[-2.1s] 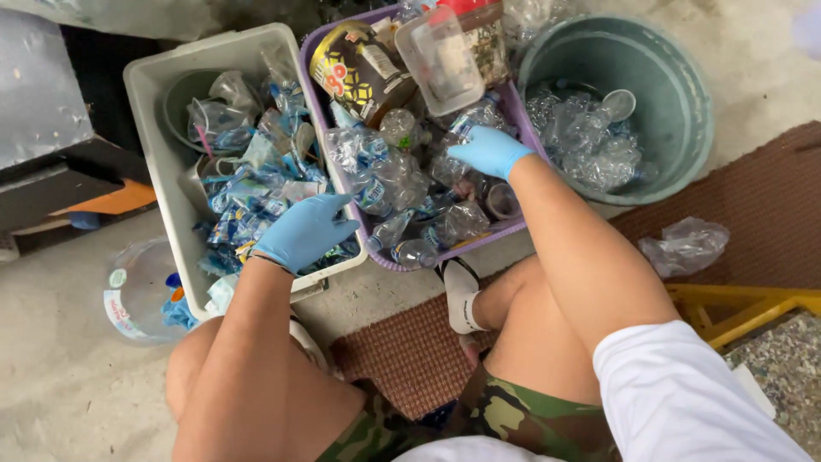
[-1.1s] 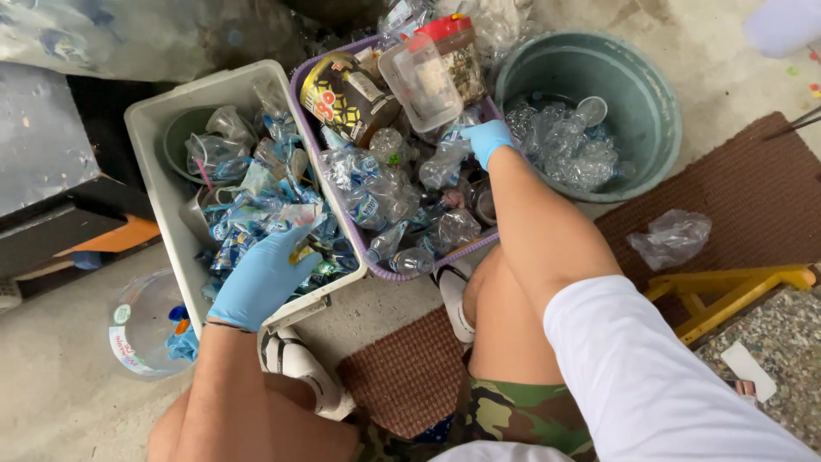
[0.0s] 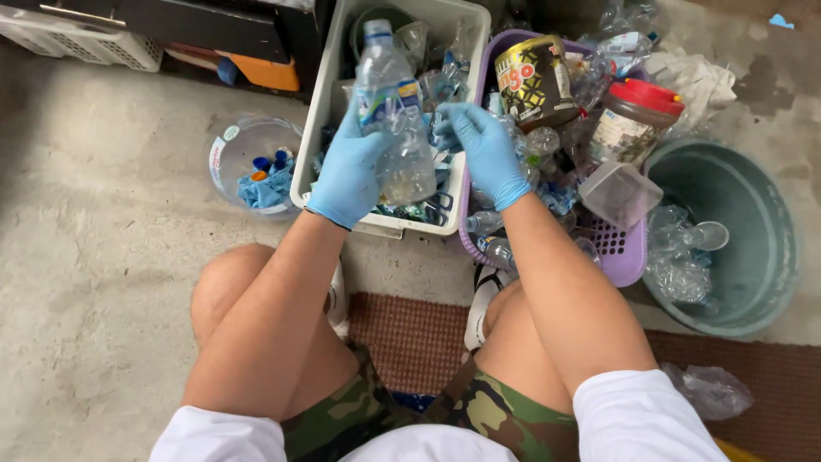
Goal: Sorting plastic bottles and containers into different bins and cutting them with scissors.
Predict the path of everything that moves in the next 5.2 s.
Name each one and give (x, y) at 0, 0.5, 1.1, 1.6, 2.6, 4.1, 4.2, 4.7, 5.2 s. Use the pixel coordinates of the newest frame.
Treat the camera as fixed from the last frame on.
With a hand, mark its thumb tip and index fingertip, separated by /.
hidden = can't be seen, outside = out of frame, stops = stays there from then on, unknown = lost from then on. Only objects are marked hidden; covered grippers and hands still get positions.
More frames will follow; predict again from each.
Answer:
clear bottle with blue and yellow label: (393, 115) (366, 93) (366, 74) (400, 87) (392, 83) (472, 132) (477, 131) (474, 136) (473, 138)
dark-handled scissors: hidden hidden (467, 183) (484, 166) (478, 169) hidden hidden hidden hidden
blue and yellow bottle label: (389, 100) (349, 68) (359, 41) (388, 57) (383, 60) (477, 120) (482, 117) (488, 120) (488, 123)
left hand: (397, 139)/(382, 79) (371, 113)/(338, 52) (321, 38)/(376, 29) (356, 50)/(391, 34) (372, 59)/(387, 21) (480, 129)/(441, 52) (473, 133)/(432, 45) (460, 118)/(471, 107) (473, 133)/(473, 113)
right hand: (453, 112)/(438, 111) (429, 204)/(433, 208) (481, 207)/(473, 163) (492, 187)/(475, 162) (466, 177)/(468, 156) (473, 146)/(493, 108) (479, 143)/(500, 104) stops

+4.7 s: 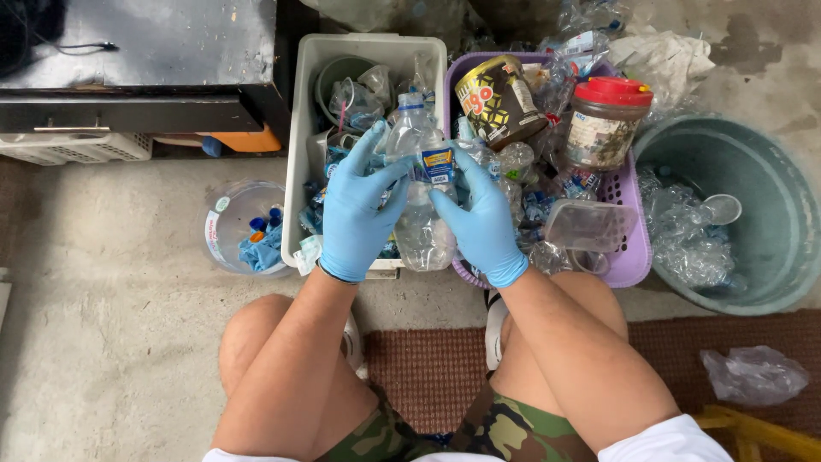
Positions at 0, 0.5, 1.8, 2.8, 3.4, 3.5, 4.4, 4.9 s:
clear bottle with blue and yellow label: (421, 184) (421, 185) (418, 196) (421, 172) (418, 161) (418, 162) (409, 174) (414, 179)
blue and yellow bottle label: (434, 164) (435, 166) (430, 172) (387, 172) (400, 171) (401, 174) (399, 195) (396, 197)
left hand: (404, 170)/(410, 159) (421, 180)/(415, 163) (374, 155)/(372, 165) (400, 168)/(389, 170) (399, 166)/(388, 167) (401, 169)/(391, 169) (398, 195)/(391, 194) (397, 195)/(389, 198)
right hand: (432, 192)/(446, 144) (434, 188)/(448, 145) (436, 193)/(440, 153) (420, 213)/(418, 178) (393, 221)/(449, 137) (391, 224)/(449, 136) (422, 229)/(431, 150) (408, 240)/(433, 156)

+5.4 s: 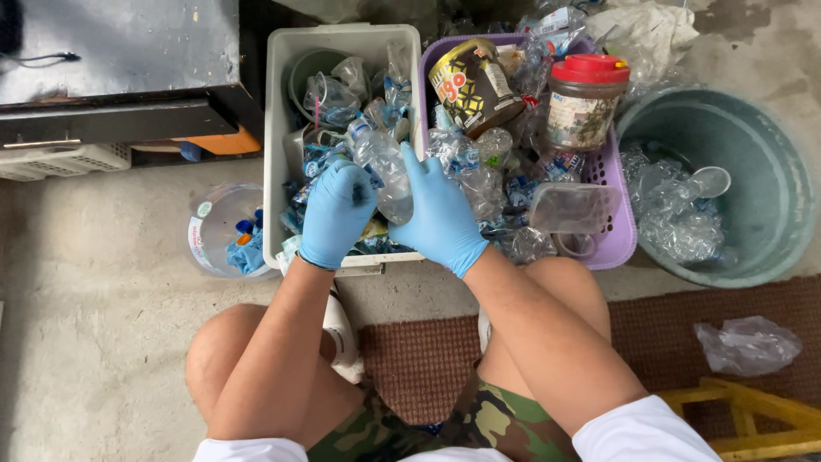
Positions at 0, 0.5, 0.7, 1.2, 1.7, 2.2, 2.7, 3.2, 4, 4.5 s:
clear bottle with blue and yellow label: (384, 169) (388, 166) (386, 169) (422, 144) (382, 182) (423, 130) (704, 148) (690, 221) (677, 226) (677, 226)
blue and yellow bottle label: (361, 193) (366, 195) (327, 176) hidden hidden hidden hidden hidden hidden hidden
left hand: (368, 183)/(364, 185) (385, 183)/(381, 181) (348, 163)/(343, 165) (320, 146)/(308, 134) (370, 159)/(362, 133) (364, 129)/(366, 98) (442, 134)/(450, 118) (497, 147)/(498, 135) (494, 161)/(488, 151) (437, 176)/(432, 163)
right hand: (393, 228)/(401, 143) (403, 216)/(410, 139) (397, 226)/(407, 140) (414, 203)/(443, 118) (377, 236)/(379, 147) (429, 193)/(462, 144) (713, 171)/(700, 170) (718, 252)/(697, 248) (575, 201)/(580, 180) (473, 225)/(461, 216)

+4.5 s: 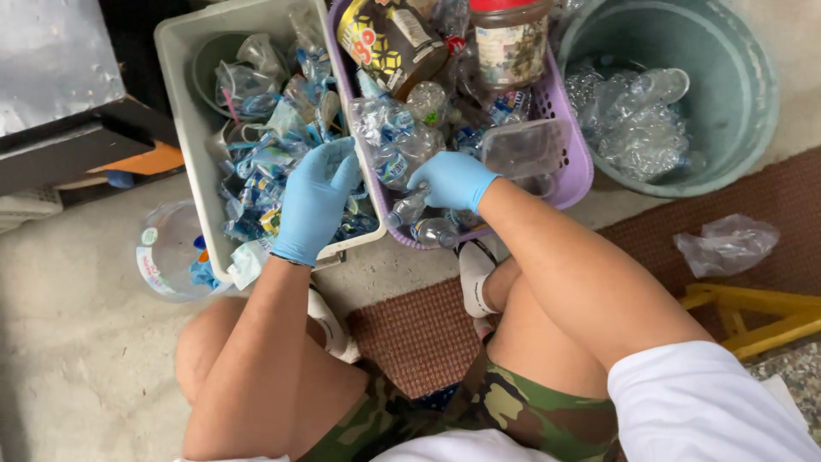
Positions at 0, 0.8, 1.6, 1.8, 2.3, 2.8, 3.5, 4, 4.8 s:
dark-handled scissors: hidden hidden hidden hidden (347, 196) (316, 195) (310, 213) (335, 205) hidden
clear Aqua bottle: (436, 203) (344, 189) (181, 215) (188, 216) (161, 202) (200, 184) (206, 185) (165, 193) (199, 193)
blue and white Aqua label: hidden (334, 198) (175, 201) (179, 197) (151, 184) (190, 165) (198, 162) (143, 172) (188, 172)
left hand: (361, 160)/(354, 146) (343, 191)/(306, 146) (171, 194)/(166, 178) (165, 194)/(165, 176) (139, 176)/(140, 160) (172, 166)/(174, 161) (182, 173)/(180, 163) (122, 191)/(124, 167) (169, 186)/(167, 158)
right hand: (426, 197)/(412, 190) (350, 195)/(363, 187) (359, 231)/(366, 233) (357, 229)/(368, 227) (357, 202)/(351, 180) (328, 225)/(313, 193) (314, 238)/(310, 211) (328, 212)/(310, 191) (331, 200)/(329, 212)

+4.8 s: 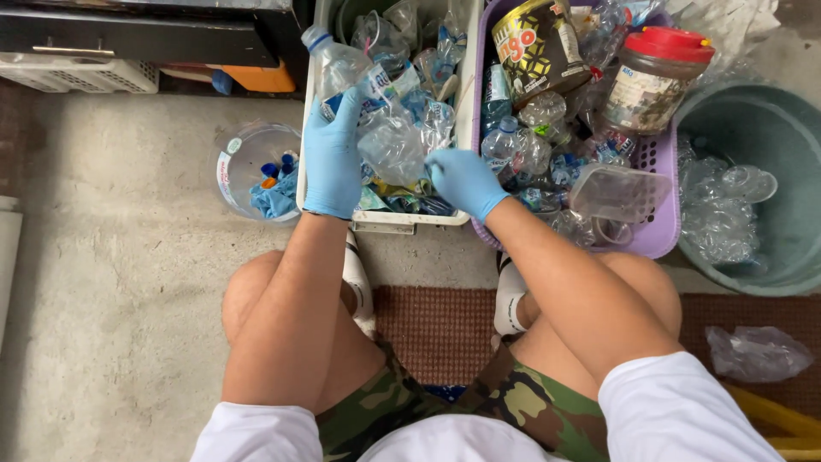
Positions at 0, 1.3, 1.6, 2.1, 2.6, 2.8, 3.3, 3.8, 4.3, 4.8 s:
clear Aqua bottle: (368, 108) (438, 136) (438, 138) (442, 132) (440, 129) (439, 128) (434, 128) (430, 121) (433, 120) (446, 117)
blue and white Aqua label: (369, 85) (445, 129) (445, 130) (443, 123) (447, 125) (451, 121) (411, 138) (426, 139) (411, 145) (414, 150)
left hand: (355, 90)/(352, 66) (417, 130)/(424, 133) (412, 131)/(414, 132) (383, 116)/(389, 115) (403, 123)/(403, 130) (394, 127)/(399, 127) (423, 113)/(416, 129) (435, 123)/(436, 119) (417, 128)/(390, 132) (440, 139)/(425, 126)
right hand: (438, 165)/(428, 177) (446, 159)/(452, 111) (446, 159)/(453, 114) (457, 151)/(461, 111) (452, 153)/(461, 105) (457, 146)/(464, 101) (461, 135)/(463, 101) (426, 179)/(445, 110) (464, 147)/(476, 86) (433, 189)/(453, 100)

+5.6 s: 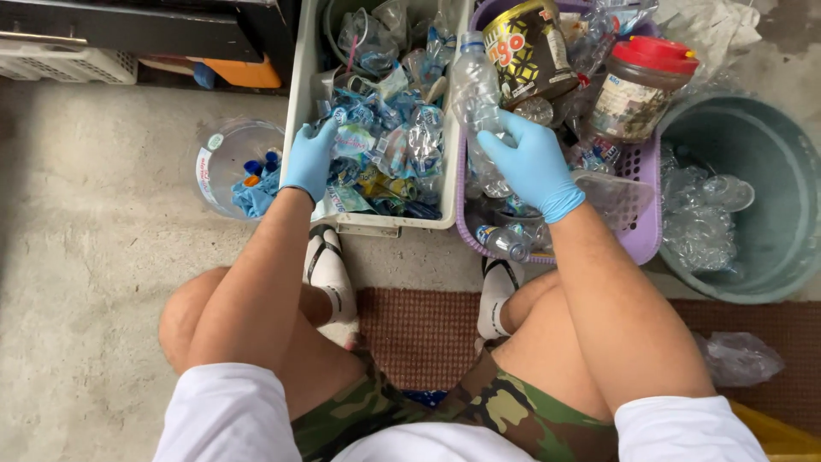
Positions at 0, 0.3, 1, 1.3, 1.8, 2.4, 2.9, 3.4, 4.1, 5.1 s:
clear Aqua bottle: (481, 113) (504, 113) (748, 182) (759, 225) (729, 239) (714, 231) stops
crumpled clear bottle with blue neck ring: (493, 158) (493, 158) (493, 158) (493, 158) (493, 158) (493, 158) (493, 158) (489, 151) (494, 144) (346, 104)
left hand: (341, 115)/(311, 126) (339, 100)/(311, 93) (491, 237)/(499, 212) (505, 262)/(523, 220) (511, 269)/(529, 231) (476, 228)/(483, 193) (402, 189)/(403, 187) (447, 178)/(445, 173) (507, 196)/(489, 105) (372, 93)/(342, 40)
right hand: (473, 134)/(485, 113) (505, 123)/(514, 124) (758, 179)/(753, 191) (771, 233)/(756, 235) (765, 255)/(759, 256) (723, 169)/(722, 164) (602, 123)/(593, 114) (498, 129)/(494, 109) (507, 129)/(497, 89) (415, 203)/(424, 206)

